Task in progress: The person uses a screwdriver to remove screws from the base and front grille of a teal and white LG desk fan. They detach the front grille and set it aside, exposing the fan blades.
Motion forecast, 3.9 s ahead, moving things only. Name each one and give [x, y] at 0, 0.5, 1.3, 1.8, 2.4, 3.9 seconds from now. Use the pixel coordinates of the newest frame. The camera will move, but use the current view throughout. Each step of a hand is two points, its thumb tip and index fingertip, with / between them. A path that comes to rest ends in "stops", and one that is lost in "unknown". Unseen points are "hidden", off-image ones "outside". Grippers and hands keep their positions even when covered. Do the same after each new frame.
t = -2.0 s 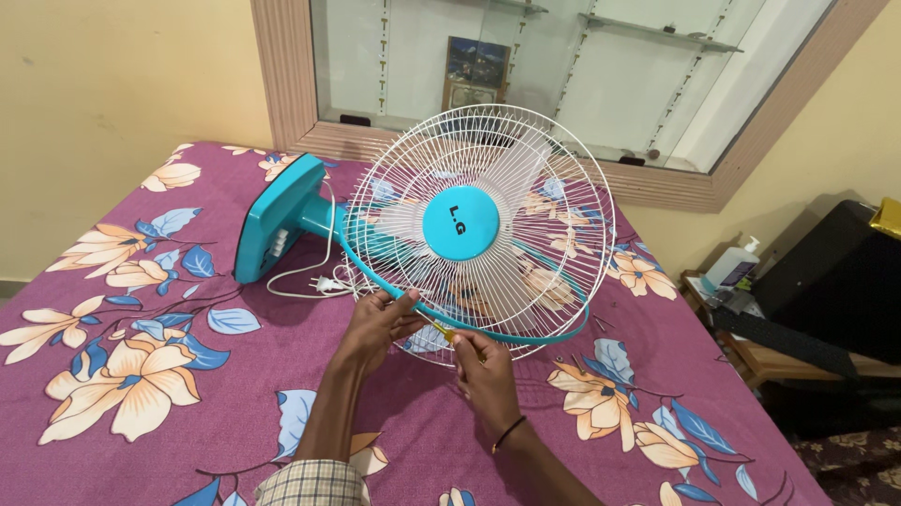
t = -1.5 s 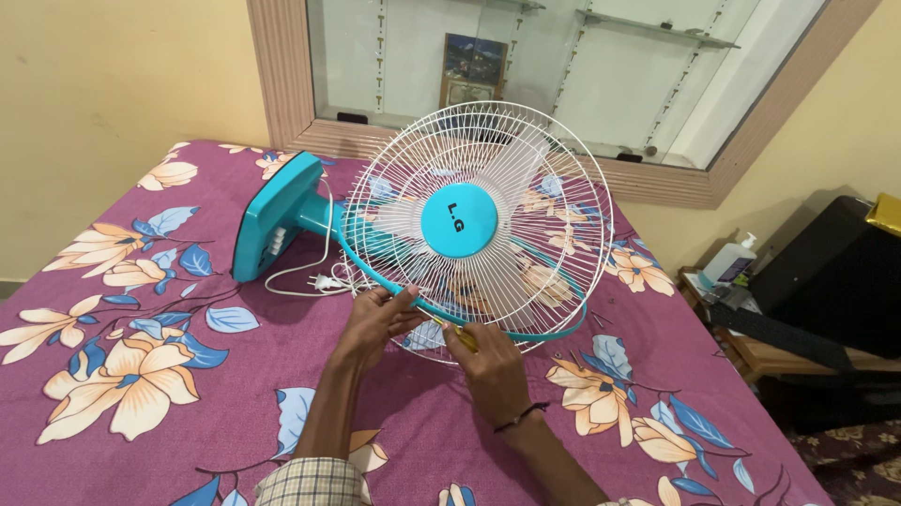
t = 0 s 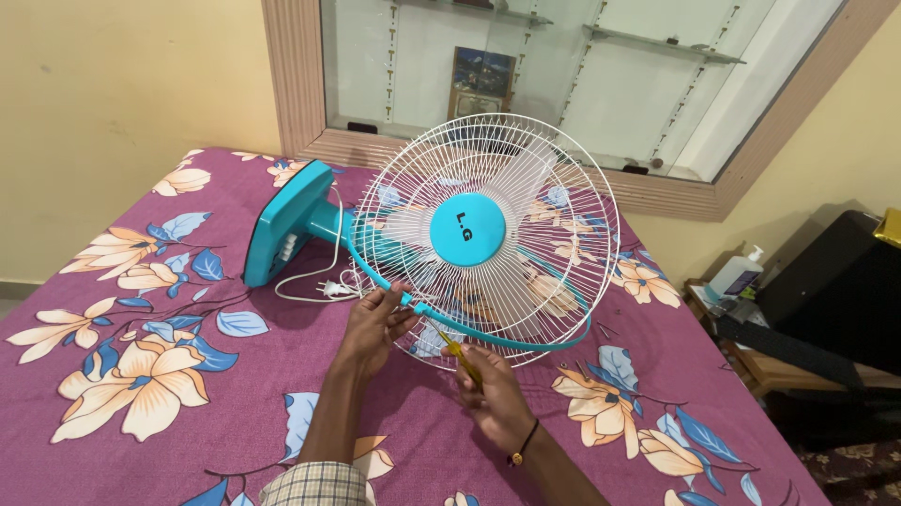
yellow-handled screwdriver: [459, 354] [459, 353] [453, 346] [449, 335] [465, 342] [506, 339]
teal plastic grille rim ring: [496, 340] [496, 346] [500, 345] [517, 353] [530, 356] [561, 349]
left hand: [399, 288]/[409, 295] [400, 287]/[409, 287] [404, 286]/[401, 295] [395, 287]/[399, 301] [382, 283]/[386, 308] [333, 293]/[332, 288]
right hand: [464, 348]/[445, 357] [466, 347]/[443, 356] [463, 348]/[449, 357] [454, 351]/[452, 332] [458, 347]/[466, 346] [489, 338]/[499, 335]

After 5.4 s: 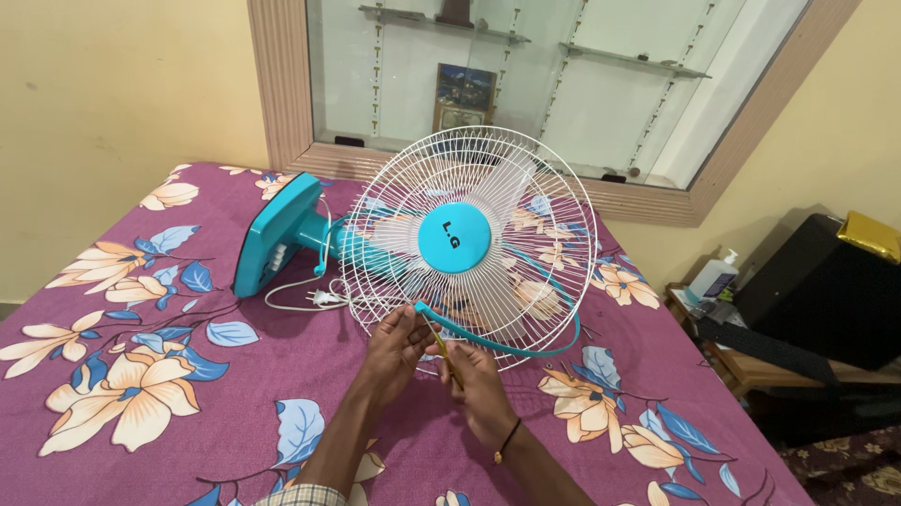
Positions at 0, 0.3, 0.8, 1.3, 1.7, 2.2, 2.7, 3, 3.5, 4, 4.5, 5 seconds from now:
yellow-handled screwdriver: [443, 350] [448, 352] [444, 347] [446, 332] [460, 337] [447, 345] [448, 349] [448, 347] [445, 341] [458, 333] [461, 340] [446, 339]
teal plastic grille rim ring: [507, 350] [508, 351] [510, 353] [534, 361] [533, 355] [513, 354] [513, 353] [513, 353] [513, 353] [530, 355] [528, 355] [516, 353]
left hand: [409, 309]/[423, 313] [410, 310]/[422, 316] [412, 311]/[422, 319] [413, 314]/[422, 321] [411, 312]/[423, 316] [409, 310]/[421, 310] [410, 311]/[423, 314] [409, 312]/[421, 313] [411, 312]/[422, 317] [410, 313]/[418, 320] [403, 306]/[390, 284] [399, 307]/[398, 298]
right hand: [454, 348]/[431, 357] [454, 342]/[431, 355] [451, 343]/[431, 353] [451, 352]/[454, 336] [461, 342]/[452, 325] [457, 350]/[436, 358] [456, 346]/[431, 355] [453, 346]/[431, 350] [452, 345]/[434, 347] [459, 346]/[449, 325] [463, 353]/[458, 330] [448, 350]/[453, 336]

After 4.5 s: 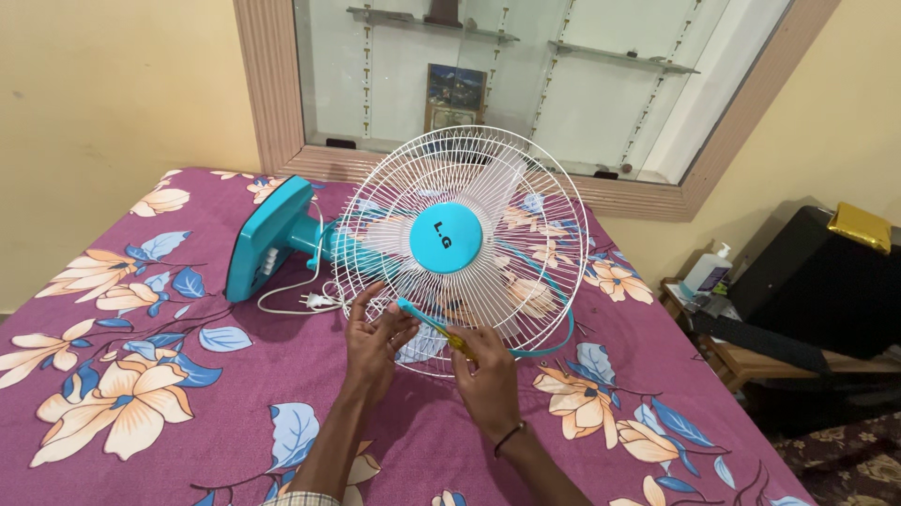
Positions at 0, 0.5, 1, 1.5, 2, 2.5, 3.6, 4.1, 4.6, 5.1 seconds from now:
yellow-handled screwdriver: [453, 340] [438, 339] [429, 345] [431, 346] [433, 341] [444, 337] [457, 377] [469, 413] [454, 413] [454, 413]
left hand: [394, 308]/[381, 285] [390, 309]/[390, 299] [392, 307]/[394, 306] [394, 308]/[395, 308] [393, 309]/[396, 311] [396, 310]/[400, 311] [389, 307]/[390, 308] [388, 309]/[388, 306] [394, 313]/[392, 310] [398, 312]/[403, 315]
right hand: [456, 353]/[450, 330] [441, 351]/[445, 336] [435, 349]/[431, 349] [434, 346]/[430, 346] [436, 344]/[431, 341] [443, 346]/[439, 340] [457, 392]/[450, 374] [476, 418]/[475, 404] [437, 350]/[441, 335] [432, 331]/[431, 321]

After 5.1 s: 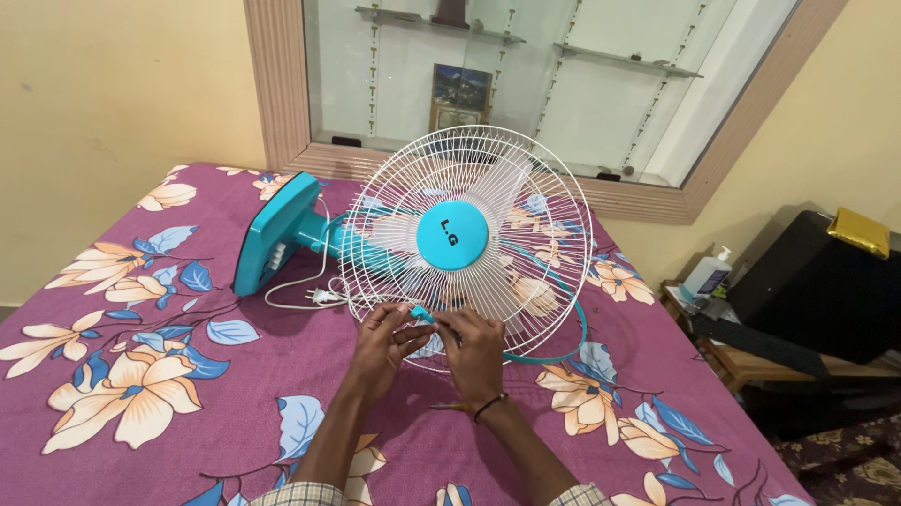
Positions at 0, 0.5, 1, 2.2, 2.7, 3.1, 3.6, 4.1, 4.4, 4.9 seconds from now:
left hand: [402, 308]/[407, 310] [408, 311]/[416, 313] [411, 314]/[415, 314] [422, 321]/[422, 309] [423, 320]/[424, 306] [421, 320]/[423, 307] [423, 320]/[419, 303] [424, 322]/[424, 308] [424, 322]/[424, 309] [401, 310]/[401, 303]

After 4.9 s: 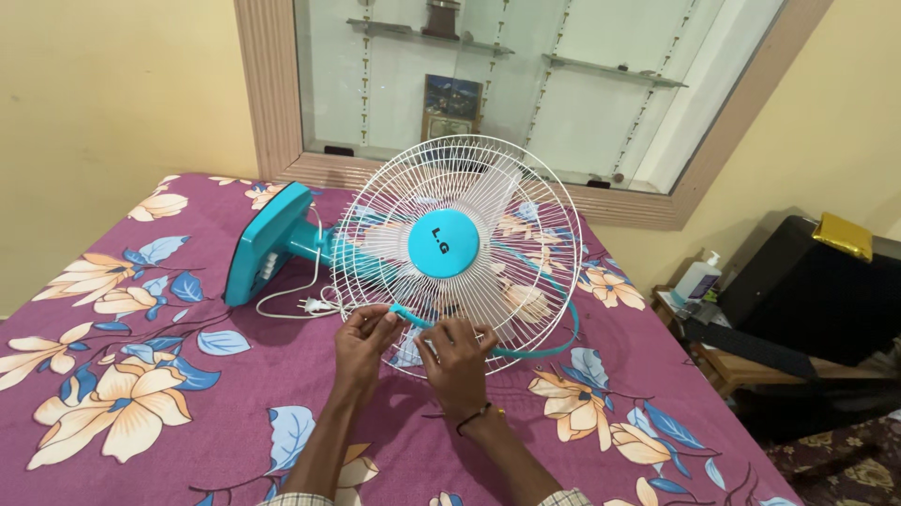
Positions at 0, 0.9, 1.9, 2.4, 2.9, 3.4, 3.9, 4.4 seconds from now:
teal plastic grille rim ring: [510, 353] [510, 369] [512, 366] [523, 368] [545, 373] [500, 379] [504, 370] [498, 362]
left hand: [390, 317]/[390, 310] [404, 325]/[401, 308] [390, 317]/[393, 305] [404, 323]/[402, 306] [420, 337]/[418, 344] [377, 324]/[376, 311] [405, 336]/[408, 319] [391, 324]/[398, 312]
right hand: [413, 341]/[422, 338] [411, 331]/[421, 326] [424, 336]/[434, 332] [437, 350]/[447, 347] [464, 357]/[468, 357] [474, 392]/[469, 386] [469, 403]/[464, 397] [541, 377]/[541, 373]

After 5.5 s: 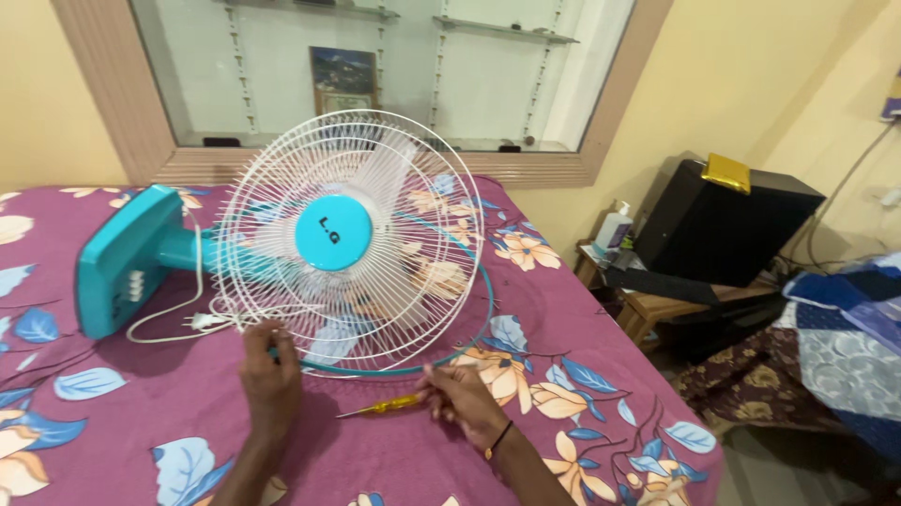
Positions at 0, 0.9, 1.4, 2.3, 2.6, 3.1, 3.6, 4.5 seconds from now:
teal plastic grille rim ring: [401, 372] [429, 356] [429, 355] [437, 357] [438, 351] [422, 343] [414, 349] [406, 370]
left hand: [282, 333]/[280, 327] [294, 329]/[276, 330] [273, 328]/[272, 309] [270, 325]/[237, 307] [325, 335]/[268, 302] [314, 328]/[310, 325] [291, 332]/[294, 333] [239, 329]/[232, 321]
right hand: [426, 365]/[420, 389] [401, 350]/[401, 359] [418, 349]/[406, 360] [501, 312]/[499, 307] [495, 316]/[495, 311] [457, 323]/[463, 315] [430, 335]/[443, 312] [459, 338]/[478, 298]

